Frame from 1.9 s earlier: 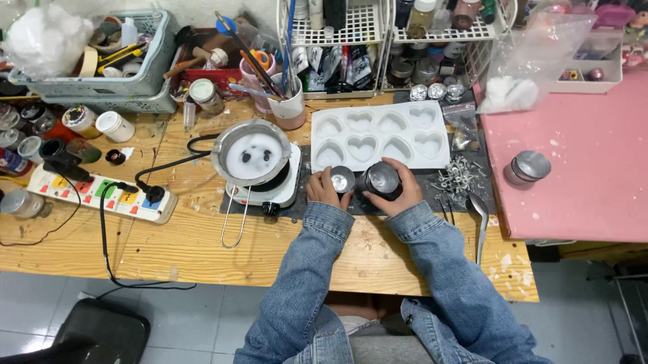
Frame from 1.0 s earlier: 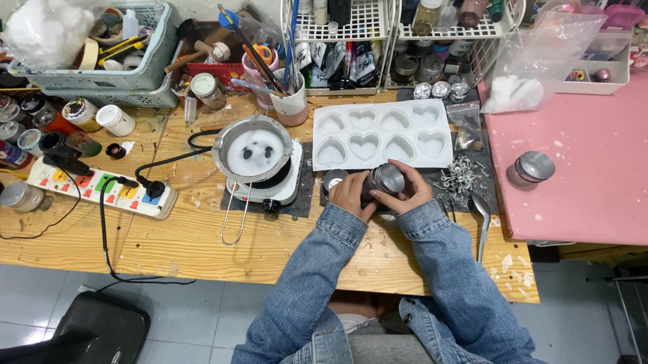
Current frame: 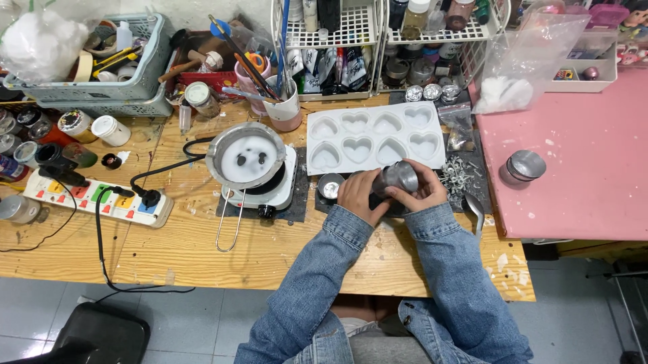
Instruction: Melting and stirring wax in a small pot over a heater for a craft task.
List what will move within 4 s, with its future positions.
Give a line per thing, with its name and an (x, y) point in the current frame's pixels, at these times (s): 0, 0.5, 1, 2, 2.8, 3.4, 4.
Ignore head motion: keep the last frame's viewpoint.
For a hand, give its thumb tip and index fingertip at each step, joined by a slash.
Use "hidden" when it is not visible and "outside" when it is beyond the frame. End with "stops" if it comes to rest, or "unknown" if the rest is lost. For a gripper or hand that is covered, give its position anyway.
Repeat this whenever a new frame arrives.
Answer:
small metal cup: (404, 177) (432, 176) (431, 181) (412, 192) (401, 210) (398, 216) (394, 215)
left hand: (387, 204)/(377, 168) (396, 203)/(385, 172) (406, 211)/(398, 171) (343, 225)/(318, 198) (371, 228)/(355, 199) (374, 235)/(349, 197) (355, 224)/(347, 195)
right hand: (391, 191)/(405, 161) (415, 183)/(435, 162) (416, 187)/(434, 163) (404, 207)/(420, 172) (392, 225)/(411, 188) (387, 232)/(405, 193) (512, 185)/(529, 168)

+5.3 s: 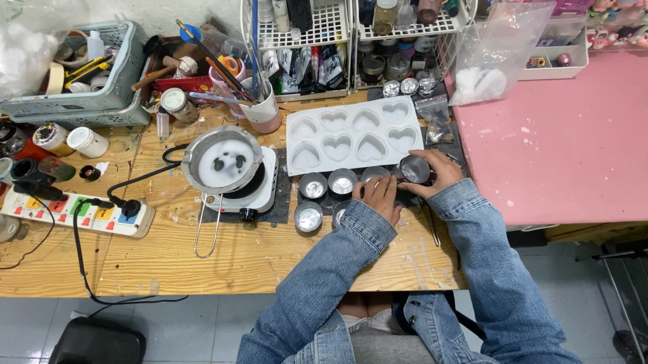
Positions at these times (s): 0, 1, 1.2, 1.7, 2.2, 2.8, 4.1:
small metal cup: hidden hidden (407, 196) (411, 210) stops
small metal cup: (414, 169) (430, 189) (441, 189) (439, 202) (443, 192) (443, 199) (385, 244)
left hand: (397, 210)/(391, 177) (408, 218)/(401, 178) (403, 221)/(397, 180) (407, 231)/(409, 197) (425, 246)/(427, 228) (424, 233)/(410, 189) (351, 257)/(335, 224)
right hand: (402, 188)/(412, 150) (428, 206)/(431, 171) (437, 205)/(444, 170) (436, 210)/(441, 182) (452, 196)/(459, 176) (452, 205)/(461, 180) (382, 261)/(392, 222)

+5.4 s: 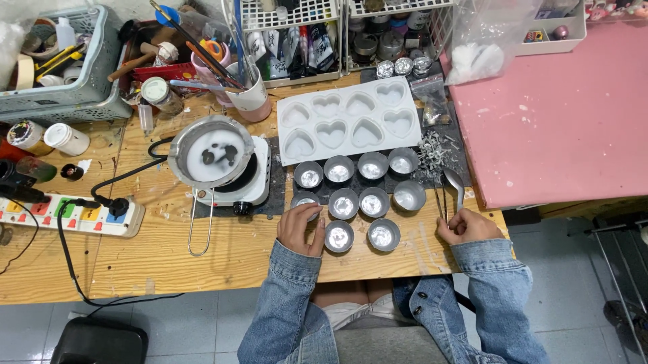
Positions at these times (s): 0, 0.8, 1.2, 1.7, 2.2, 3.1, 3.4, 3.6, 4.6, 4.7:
metal spoon: (458, 192) (484, 172) (483, 143) (468, 117) (426, 108) (421, 125) (424, 127) (442, 135) (236, 135) (222, 134)
left hand: (321, 222)/(318, 208) (317, 224)/(317, 215) (288, 240)/(287, 230) (240, 261)/(240, 248) (351, 177)/(340, 163) (346, 171)/(328, 154) (346, 171)/(328, 154) (347, 172)/(329, 154) (171, 251)/(151, 245) (178, 246)/(157, 239)
right hand: (438, 224)/(455, 230) (482, 199)/(486, 202) (488, 178)/(492, 170) (497, 131)/(496, 127) (430, 108)/(435, 117) (435, 149)/(451, 147) (435, 162)/(455, 156) (442, 158)/(445, 153) (271, 122)/(272, 118) (247, 117)/(247, 114)

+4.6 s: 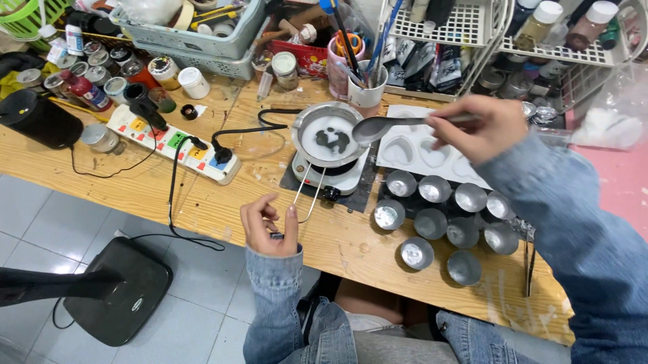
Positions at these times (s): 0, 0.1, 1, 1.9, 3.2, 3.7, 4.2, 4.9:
metal spoon: (393, 123) (374, 117) (334, 122) (336, 133) (339, 121) (339, 117) (352, 116) (331, 123)
left hand: (292, 206)/(278, 195) (292, 204)/(275, 191) (301, 204)/(306, 187) stops
right hand: (436, 122)/(434, 118) (409, 110)/(405, 107) (352, 129)/(347, 120) (355, 138)/(346, 129) (367, 127)/(346, 121) (364, 134)/(348, 123) (362, 114)/(363, 108) (358, 130)/(339, 123)

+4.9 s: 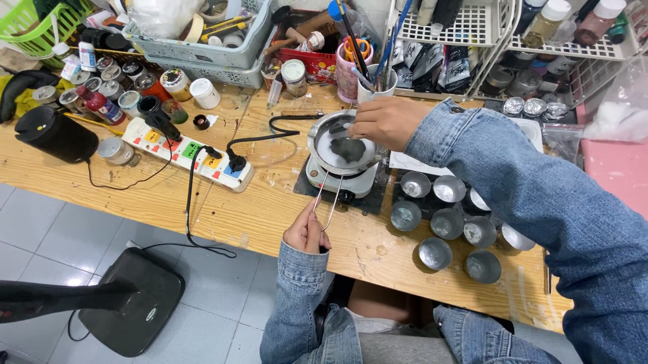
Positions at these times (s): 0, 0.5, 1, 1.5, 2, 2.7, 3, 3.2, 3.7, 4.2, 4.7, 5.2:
metal spoon: (342, 130) (340, 135) (352, 138) (348, 141) (338, 131) (342, 135) (346, 139) (349, 138) (343, 141) (338, 135) (336, 152) (352, 133)
left hand: (315, 216)/(318, 197) (315, 216)/(318, 196) (314, 216)/(318, 197) (314, 216)/(318, 197) (315, 216)/(320, 199) (314, 213)/(318, 196) (314, 215)/(318, 196) (315, 215)/(319, 196) (308, 210)/(318, 197) (299, 209)/(308, 194) (301, 209)/(309, 195) (307, 212)/(314, 197)
right hand: (369, 136)/(350, 130) (367, 135)/(348, 132) (361, 134)/(355, 129) (372, 144)/(363, 138) (370, 141)/(351, 136) (355, 131)/(352, 128) (363, 138)/(359, 132) (375, 145)/(366, 135) (375, 149)/(349, 144) (375, 143)/(348, 142) (368, 158)/(344, 155) (385, 137)/(361, 135)

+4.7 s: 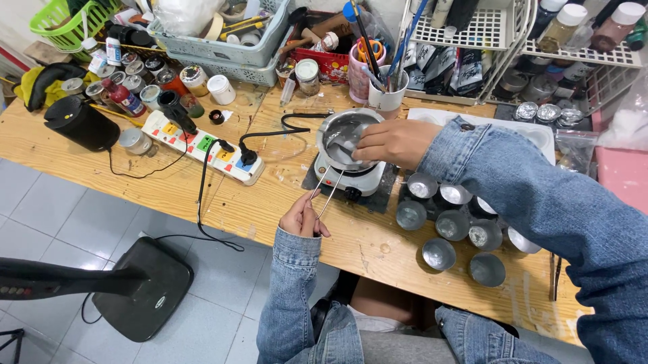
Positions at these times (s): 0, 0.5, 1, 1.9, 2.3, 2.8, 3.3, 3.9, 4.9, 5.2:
metal spoon: (346, 150) (363, 132) (367, 140) (373, 127) (365, 127) (357, 129) (364, 122) (366, 132) (362, 133) (369, 120)
left hand: (310, 205)/(318, 192) (315, 208)/(323, 193) (320, 208)/(328, 194) (339, 209)/(353, 198) (377, 197)/(390, 207) (386, 197)/(392, 204) stops
right hand: (378, 156)/(354, 153) (395, 137)/(372, 134) (378, 144)/(373, 136) (394, 139)/(389, 129) (389, 151)/(380, 140) (384, 150)/(374, 143) (378, 126)/(376, 120) (374, 131)/(376, 126) (375, 133)/(369, 126) (380, 116)/(378, 111)

